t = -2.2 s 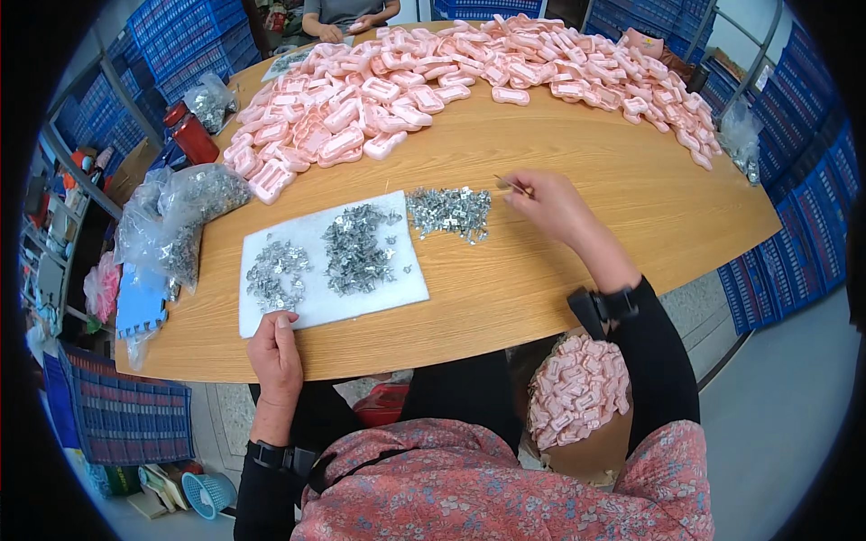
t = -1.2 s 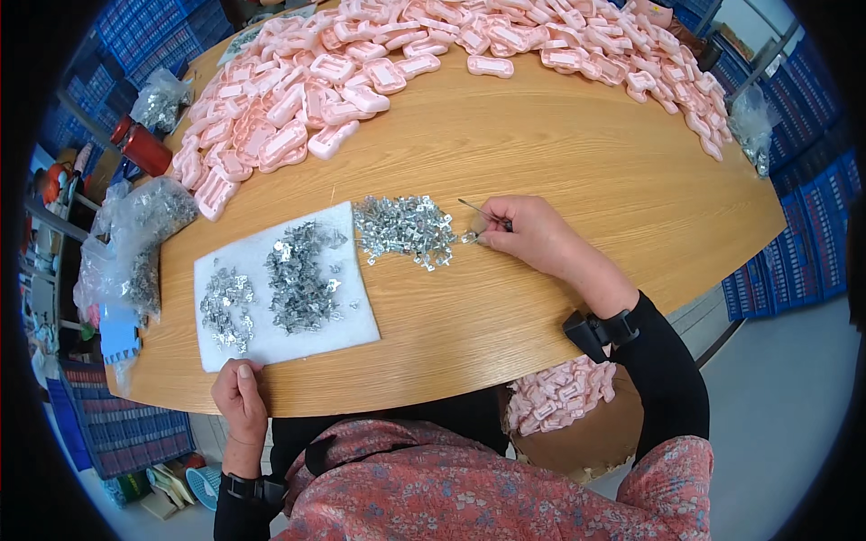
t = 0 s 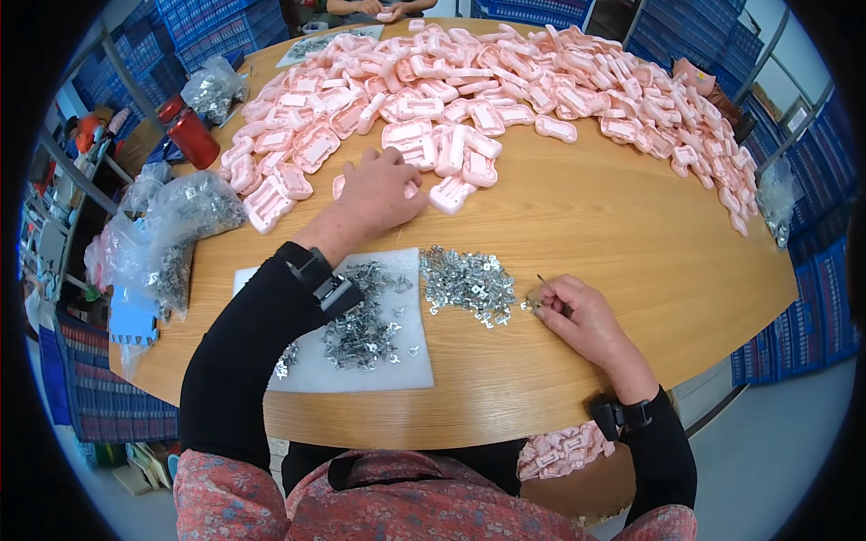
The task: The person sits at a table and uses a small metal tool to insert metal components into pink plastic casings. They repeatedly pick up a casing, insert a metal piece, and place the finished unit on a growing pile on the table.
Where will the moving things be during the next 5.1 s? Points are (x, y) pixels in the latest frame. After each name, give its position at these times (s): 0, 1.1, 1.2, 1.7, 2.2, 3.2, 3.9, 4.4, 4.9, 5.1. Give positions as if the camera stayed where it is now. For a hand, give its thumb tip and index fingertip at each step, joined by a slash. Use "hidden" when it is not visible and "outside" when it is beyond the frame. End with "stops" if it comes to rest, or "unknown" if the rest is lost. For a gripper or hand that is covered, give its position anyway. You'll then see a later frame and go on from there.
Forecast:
small thin screwdriver: (555, 295) (558, 283) (559, 283) (568, 292) (569, 281) (571, 333) (539, 330) (514, 342) (517, 334) (519, 335)
pink plastic casing: hidden hidden hidden hidden (527, 231) (395, 403) (402, 385) (434, 348) (448, 326) (452, 326)
bunch of pink plastic casings: (426, 169) (424, 188) (423, 187) (419, 184) (409, 195) stops
small metal contact plate: (530, 306) (530, 320) (530, 320) (530, 320) (530, 320) (530, 320) (500, 339) (473, 360) (481, 345) (483, 344)
left hand: (420, 198)/(412, 184) (480, 196)/(473, 188) (480, 184)/(473, 178) (501, 187)/(490, 142) (512, 246)/(565, 184) (413, 403)/(445, 364) (431, 393)/(449, 366) (459, 363)/(467, 327) (475, 342)/(481, 304) (479, 342)/(488, 309)
right hand: (544, 314)/(547, 302) (549, 302)/(553, 297) (551, 300)/(554, 298) (552, 308)/(555, 301) (557, 290)/(556, 293) (546, 344)/(554, 334) (510, 347)/(518, 333) (483, 367)/(488, 350) (485, 351)/(493, 341) (489, 353)/(494, 343)

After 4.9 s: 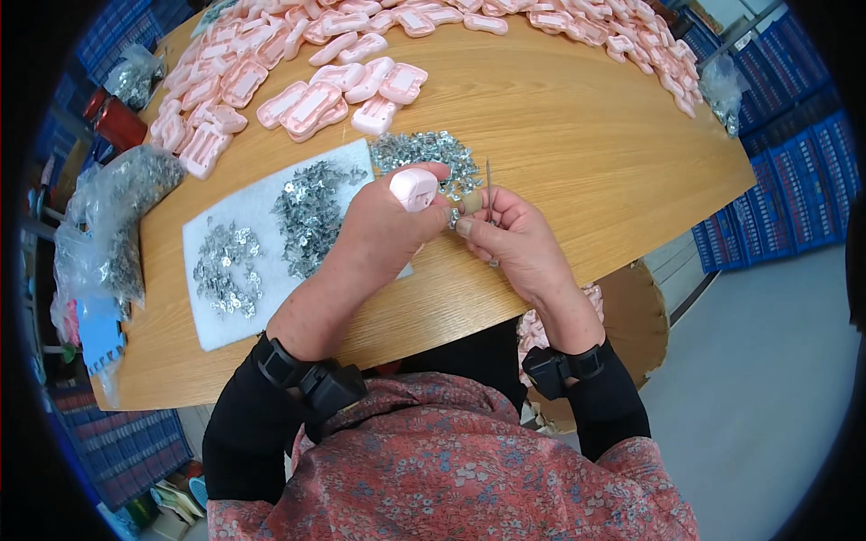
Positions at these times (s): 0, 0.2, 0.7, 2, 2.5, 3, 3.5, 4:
small thin screwdriver: (489, 197) (491, 198) (497, 198) (468, 231) (491, 284) (484, 241) (442, 242) (467, 244)
pink plastic casing: (414, 206) (418, 204) (404, 230) (372, 242) (407, 315) (405, 293) (414, 294) (418, 295)
small metal contact plate: (453, 218) (456, 216) (459, 220) (428, 269) (457, 329) (433, 266) (424, 267) (423, 271)
left hand: (446, 213)/(443, 178) (451, 213)/(452, 181) (431, 204)/(445, 196) (327, 216)/(382, 184) (405, 302)/(442, 298) (390, 249)/(432, 248) (401, 251)/(429, 248) (402, 255)/(432, 254)
right hand: (460, 222)/(465, 212) (465, 222)/(467, 213) (469, 229)/(472, 208) (434, 272)/(435, 247) (472, 323)/(466, 303) (448, 270)/(453, 248) (440, 268)/(443, 249) (448, 264)/(454, 253)

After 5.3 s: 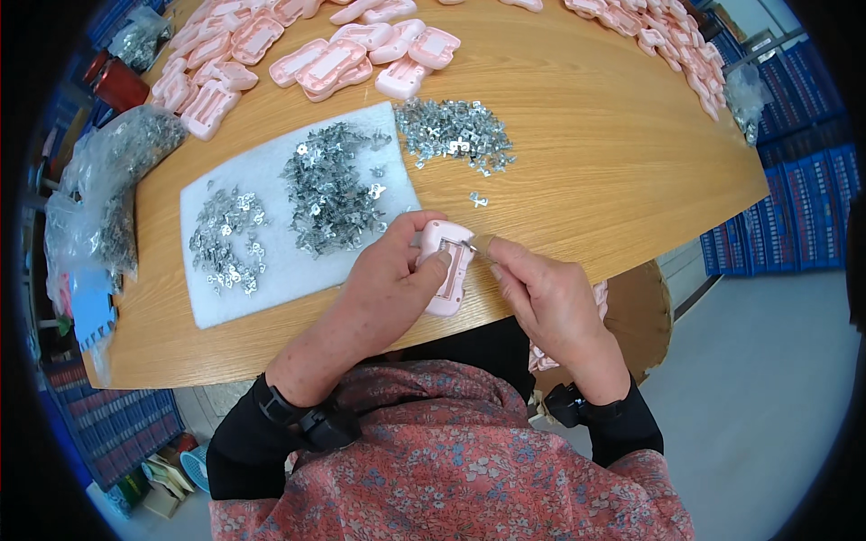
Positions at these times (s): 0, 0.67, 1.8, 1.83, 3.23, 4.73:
small thin screwdriver: (479, 252) (478, 254) hidden hidden (434, 175) (431, 206)
pink plastic casing: (444, 268) (446, 267) (411, 268) (409, 267) (370, 317) (370, 246)
left hand: (439, 256)/(439, 225) (444, 258)/(445, 230) (419, 229)/(452, 224) (419, 229)/(451, 224) (362, 259)/(418, 273) (362, 246)/(370, 208)
right hand: (499, 271)/(490, 246) (506, 272)/(497, 249) (469, 270)/(456, 256) (466, 275)/(455, 257) (421, 189)/(426, 172) (435, 220)/(436, 206)

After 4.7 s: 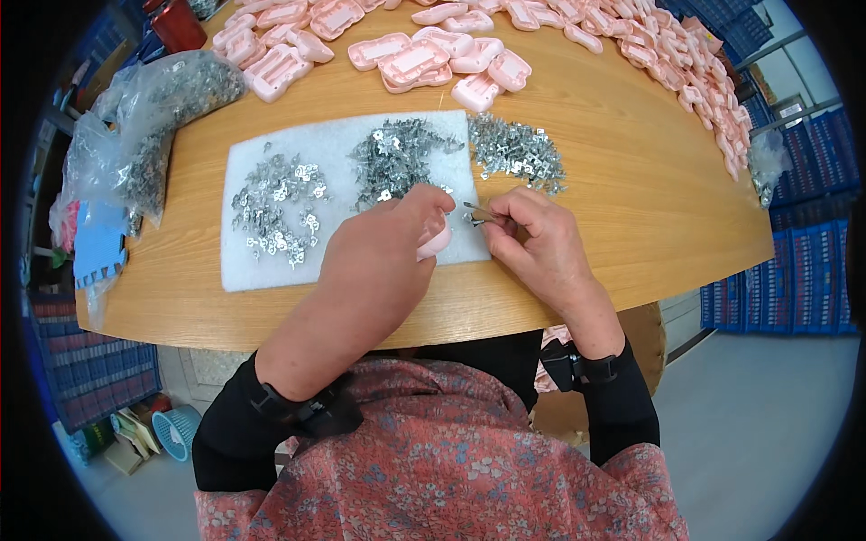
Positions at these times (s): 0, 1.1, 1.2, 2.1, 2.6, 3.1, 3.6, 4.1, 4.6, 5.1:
small thin screwdriver: (490, 215) (489, 249) (489, 245) (479, 238) (440, 248) (468, 256) (481, 233) (504, 236) (474, 238) (370, 225)
pink plastic casing: (433, 241) (412, 251) (410, 249) (399, 269) (402, 277) (418, 282) (420, 283) (409, 273) (379, 288) (349, 346)
small metal contact plate: (470, 218) (448, 256) (449, 251) (438, 240) (411, 246) hidden hidden hidden hidden hidden
left hand: (424, 239)/(440, 205) (438, 260)/(451, 216) (438, 258)/(450, 212) (371, 199)/(444, 217) (383, 208)/(443, 228) (396, 212)/(451, 223) (402, 228)/(426, 218) (404, 246)/(432, 232) (388, 255)/(432, 263) (334, 315)/(370, 283)
right hand: (491, 228)/(495, 217) (465, 258)/(464, 241) (465, 255)/(464, 239) (451, 246)/(448, 239) (429, 250)/(427, 235) (432, 255)/(429, 237) (439, 253)/(446, 249) (452, 250)/(450, 227) (423, 268)/(441, 261) (360, 237)/(360, 222)

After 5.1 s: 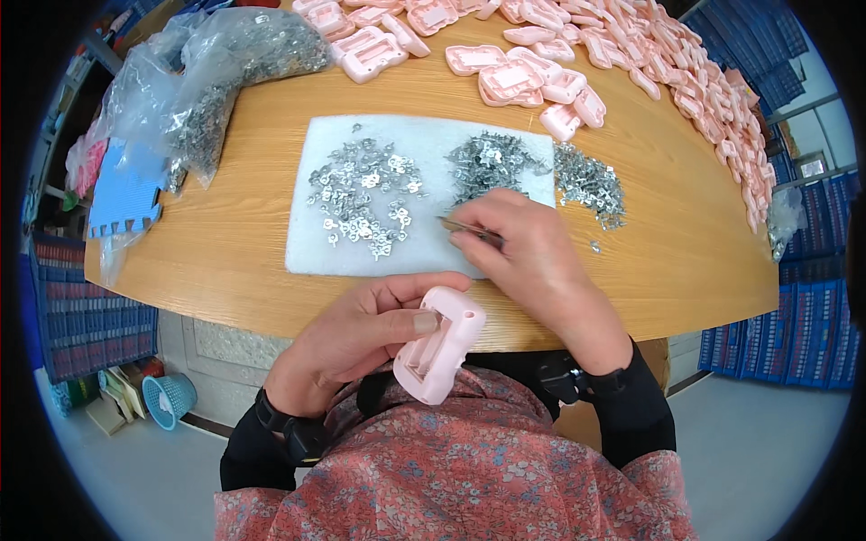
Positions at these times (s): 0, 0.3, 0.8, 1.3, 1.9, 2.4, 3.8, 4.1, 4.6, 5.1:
small thin screwdriver: (474, 230) (404, 207) (477, 243) (508, 246) (486, 241) (516, 240) (530, 233) (524, 246) (548, 254) (599, 277)
pink plastic casing: (440, 345) (400, 321) (398, 262) (409, 257) (434, 279) (448, 282) (470, 292) (437, 284) (451, 295) (537, 317)
small metal contact plate: hidden hidden (441, 248) (459, 256) (453, 247) (457, 252) hidden hidden hidden hidden
left hand: (439, 313)/(463, 286) (382, 286)/(419, 278) (417, 244)/(425, 213) (447, 258)/(434, 213) (417, 225)/(462, 227) (431, 224)/(471, 230) (468, 271)/(475, 239) (446, 249)/(488, 254) (462, 253)/(507, 245) (544, 303)/(545, 284)
right hand: (463, 239)/(463, 225) (419, 221)/(428, 210) (458, 247)/(464, 234) (467, 262)/(481, 261) (471, 259)/(484, 248) (489, 248)/(500, 232) (497, 256)/(487, 246) (484, 267)/(479, 242) (512, 278)/(504, 251) (570, 291)/(566, 278)

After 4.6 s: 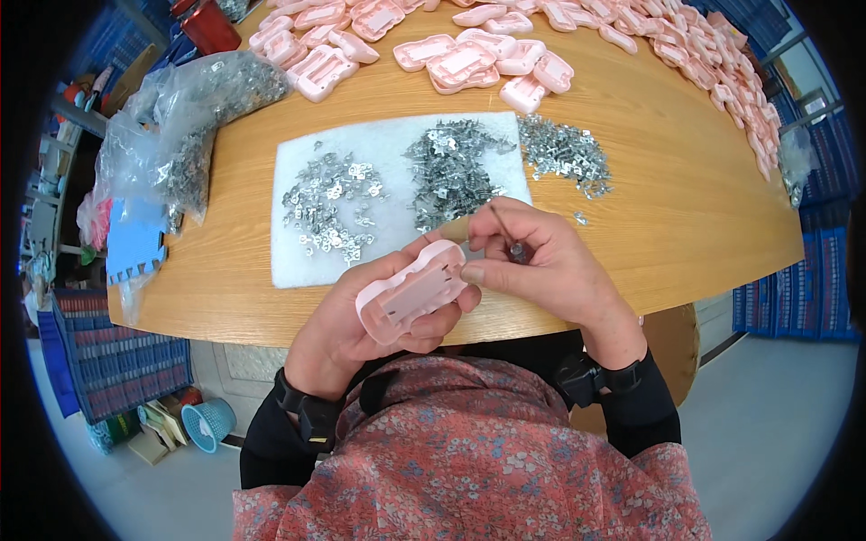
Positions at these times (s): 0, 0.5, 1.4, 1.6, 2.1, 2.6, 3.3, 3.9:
small thin screwdriver: (507, 234) (575, 249) (683, 310) (680, 310) (674, 311) (654, 283) (598, 218) (563, 223)
pink plastic casing: (411, 291) (509, 301) (632, 324) hidden hidden hidden hidden hidden
pink plastic casing: (460, 64) (460, 64) (460, 64) (460, 64) (463, 51) (466, 35) (466, 258) (471, 236)
small metal contact plate: (579, 216) (579, 216) (579, 216) (579, 216) (579, 216) (579, 216) (562, 219) (504, 238)
left hand: (416, 248)/(461, 232) (508, 287)/(516, 266) (572, 264)/(573, 240) (558, 230)/(559, 214) (472, 64)/(453, 34) (483, 10)/(477, 25) (469, 228)/(506, 221) (506, 254)/(503, 204)
right hand: (470, 265)/(462, 238) (540, 269)/(539, 256) (660, 321)/(655, 312) (688, 338)/(689, 328) (666, 313)/(663, 315) (687, 289)/(673, 282) (561, 228)/(567, 215) (514, 241)/(519, 224)

